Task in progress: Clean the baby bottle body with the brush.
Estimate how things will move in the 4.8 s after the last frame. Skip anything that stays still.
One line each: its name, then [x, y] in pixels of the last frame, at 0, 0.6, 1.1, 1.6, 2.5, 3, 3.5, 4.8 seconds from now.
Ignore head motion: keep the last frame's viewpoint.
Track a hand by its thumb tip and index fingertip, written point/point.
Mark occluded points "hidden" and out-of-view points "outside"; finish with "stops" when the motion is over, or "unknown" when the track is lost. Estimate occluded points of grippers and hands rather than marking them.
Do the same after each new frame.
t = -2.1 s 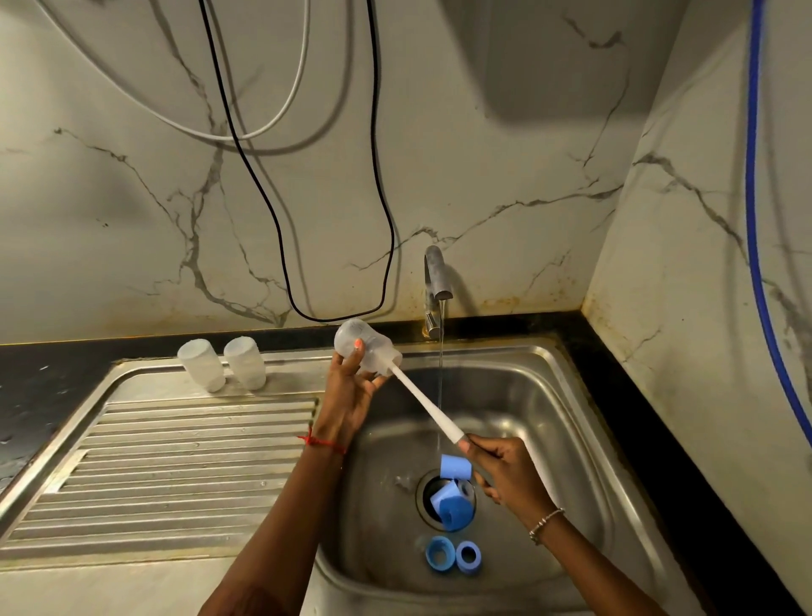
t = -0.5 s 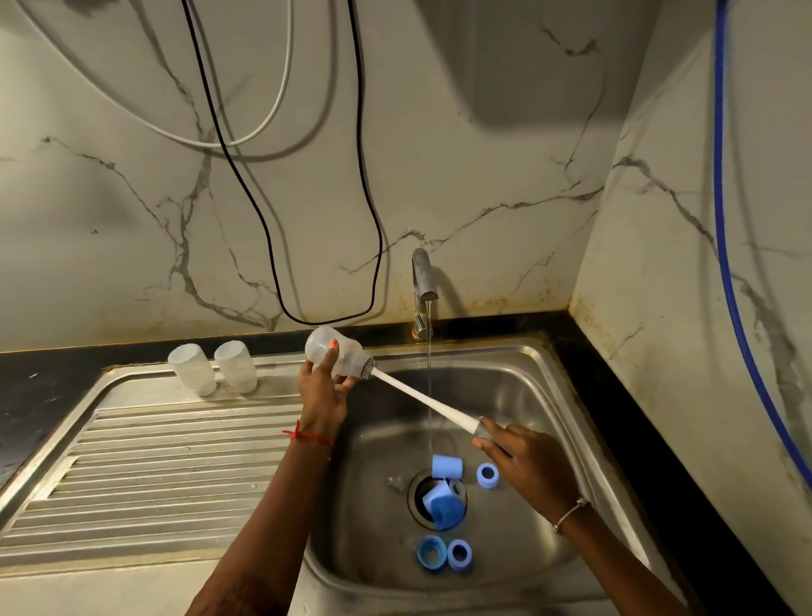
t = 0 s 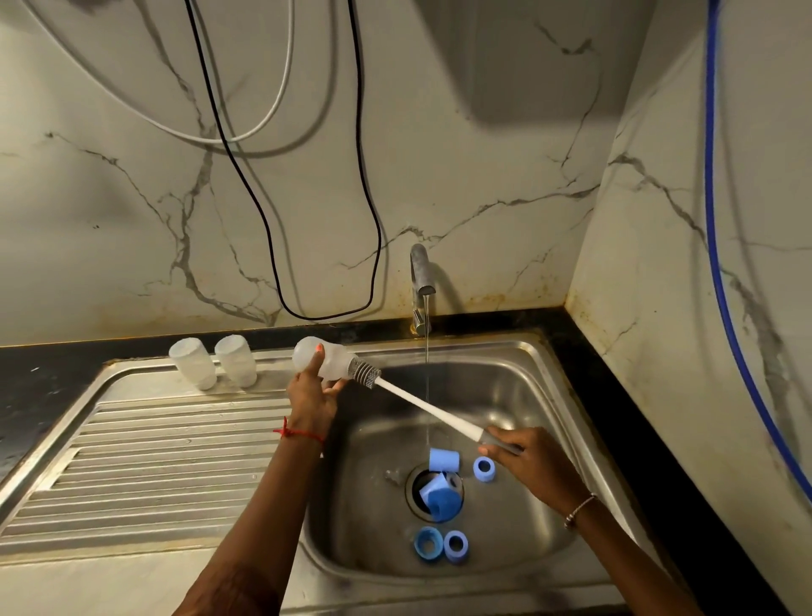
clear baby bottle with colorful print: [325, 359] [330, 371] [342, 380] [344, 372] [361, 371] [358, 375] [345, 376] [355, 360]
white and gray bottle brush: [429, 409] [439, 409] [449, 419] [448, 423] [453, 418] [452, 422] [442, 421] [456, 418]
left hand: [324, 349]/[316, 362] [348, 363]/[320, 375] [362, 372]/[324, 380] [366, 368]/[327, 371] [379, 385]/[363, 367] [380, 382]/[357, 369] [363, 371]/[337, 379] [360, 343]/[365, 358]
right hand: [484, 444]/[487, 441] [490, 451]/[496, 448] [502, 458]/[504, 458] [494, 464]/[506, 486] [494, 461]/[502, 496] [492, 461]/[517, 493] [485, 463]/[490, 480] [497, 467]/[505, 493]

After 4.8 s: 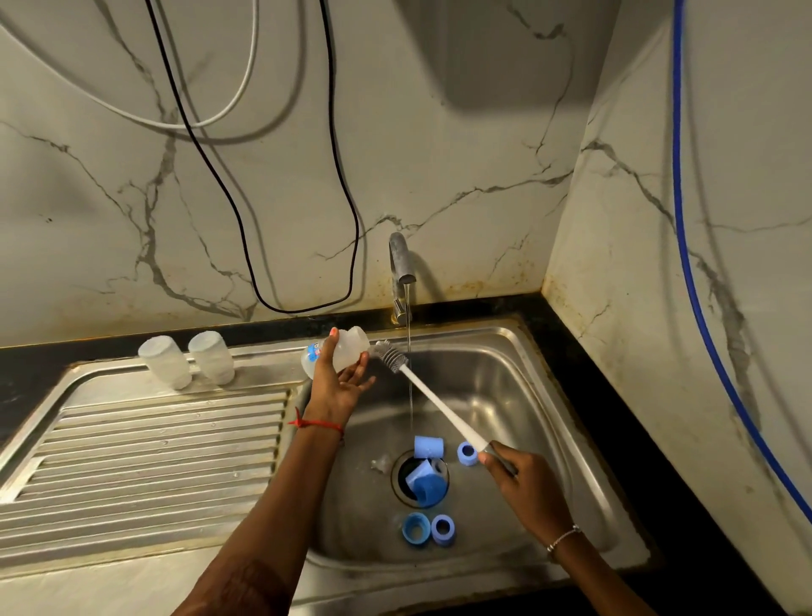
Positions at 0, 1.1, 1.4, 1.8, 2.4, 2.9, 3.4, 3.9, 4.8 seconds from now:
white and gray bottle brush: [440, 405] [428, 389] [436, 392] [415, 391] [410, 375] [409, 389] [408, 385] [421, 377] [414, 386]
left hand: [341, 334]/[346, 350] [367, 346]/[365, 348] [348, 347]/[356, 347] [332, 354]/[353, 354] [331, 351]/[357, 362] [327, 344]/[346, 357] [330, 349]/[348, 354] [337, 339]/[353, 350] [331, 346]/[351, 354]
right hand: [481, 450]/[490, 475] [470, 443]/[470, 460] [481, 435]/[494, 455] [465, 422]/[470, 414] [458, 405]/[462, 397] [466, 417]/[467, 411] [469, 411]/[471, 403] [473, 412]/[478, 401] [466, 414]/[472, 407]

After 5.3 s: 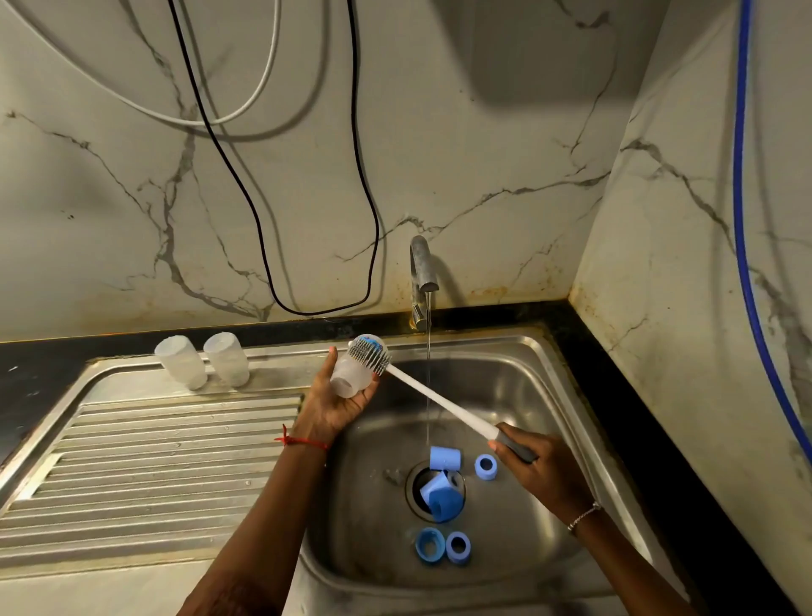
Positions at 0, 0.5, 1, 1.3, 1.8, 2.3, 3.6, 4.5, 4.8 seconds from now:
clear baby bottle with colorful print: [359, 366] [368, 374] [355, 359] [359, 365] [369, 366] [421, 362] [433, 350] [410, 346] [419, 352]
white and gray bottle brush: [439, 399] [443, 397] [445, 387] [447, 393] [476, 391] [453, 453] stops
left hand: [341, 345]/[371, 357] [381, 380]/[374, 355] [371, 380]/[350, 341] [373, 383]/[356, 345] [387, 383]/[367, 349] [433, 383]/[413, 349] [436, 348]/[427, 339] [404, 335]/[417, 355] [412, 341]/[435, 361]
right hand: [495, 435]/[496, 429] [498, 426]/[508, 425] [494, 424]/[514, 439] [500, 425]/[523, 446] [509, 428]/[537, 456] [491, 489]/[493, 499] [481, 500]/[489, 494] stops

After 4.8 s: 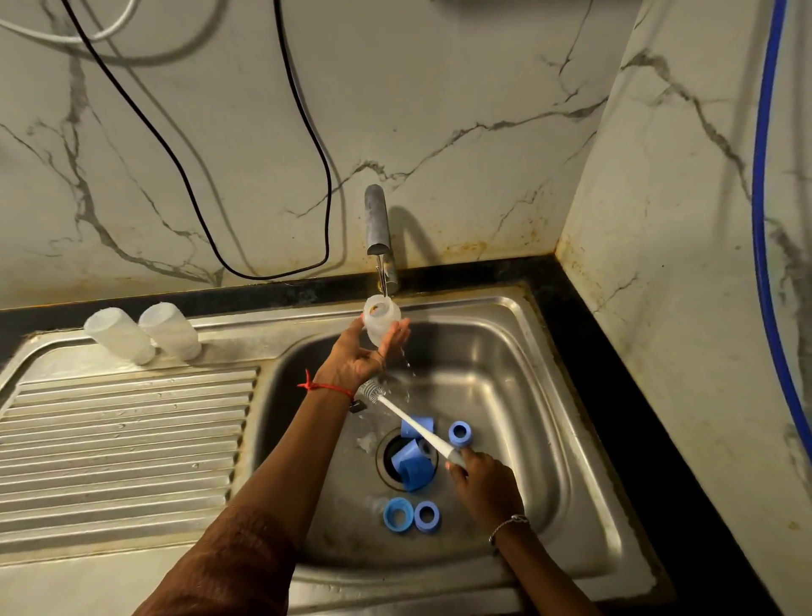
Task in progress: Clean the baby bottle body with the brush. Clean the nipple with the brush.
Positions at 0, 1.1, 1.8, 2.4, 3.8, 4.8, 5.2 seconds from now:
clear baby bottle with colorful print: [382, 320] [397, 332] [241, 375] [61, 366] [78, 344] stops
white and gray bottle brush: [417, 427] [420, 431] [419, 433] [430, 437] [440, 410] [444, 403] [429, 420]
clear silicone nipple: [367, 442] [367, 442] [367, 442] [367, 442] hidden [398, 349] [346, 425]
left hand: [373, 309]/[401, 329] [388, 319]/[404, 340] [259, 388]/[231, 361] [91, 370]/[43, 355] [361, 443]/[374, 424] [392, 359]/[394, 343] [354, 414]/[340, 421]
right hand: [450, 473]/[459, 468] [450, 465]/[459, 462] [453, 463]/[456, 453] [460, 475]/[469, 464] [470, 455]/[479, 448] [470, 449]/[479, 448] [462, 459]/[471, 462]

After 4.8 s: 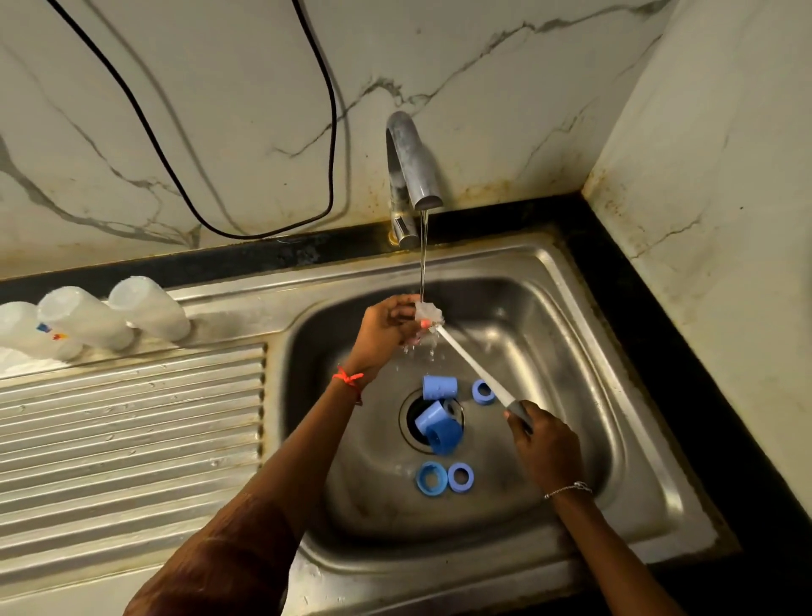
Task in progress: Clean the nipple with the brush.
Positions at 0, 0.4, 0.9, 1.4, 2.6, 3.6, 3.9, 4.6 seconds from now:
white and gray bottle brush: [476, 366] [461, 385] [478, 401] [465, 390] [445, 374] [459, 401] [444, 391] [467, 383]
clear silicone nipple: [428, 314] [375, 400] [351, 370] [352, 342] [330, 318] [346, 312] [339, 323] [336, 332]
left hand: [421, 325]/[420, 307] [381, 386]/[366, 395] [353, 355]/[356, 367] [355, 337]/[372, 327] [328, 301]/[343, 306] [347, 306]/[354, 307] [344, 319]/[350, 320] [333, 326]/[329, 306]
right hand: [509, 414]/[516, 410] [500, 423]/[509, 425] [543, 435]/[543, 431] [529, 422]/[544, 437] [506, 415]/[512, 401] [508, 411]/[500, 458] [502, 421]/[505, 432] [525, 422]/[519, 441]

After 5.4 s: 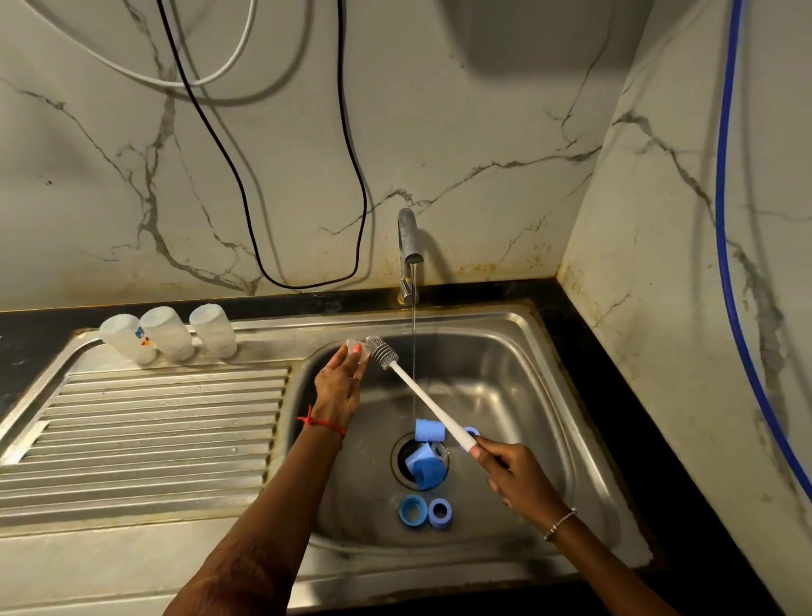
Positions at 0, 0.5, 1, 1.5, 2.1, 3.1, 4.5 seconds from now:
clear silicone nipple: [358, 349] [362, 354] [367, 350] [371, 359] [370, 358] [370, 382] [369, 378]
left hand: [358, 353]/[358, 345] [369, 359]/[364, 348] [365, 353]/[372, 344] [367, 361]/[370, 348] [363, 360]/[370, 349] [364, 371]/[371, 369] [364, 378]/[370, 372]
right hand: [470, 441]/[468, 447] [474, 441]/[470, 435] [476, 442]/[470, 430] [474, 443]/[470, 449] [475, 449]/[472, 460] [479, 444]/[484, 454] [479, 435]/[481, 433]

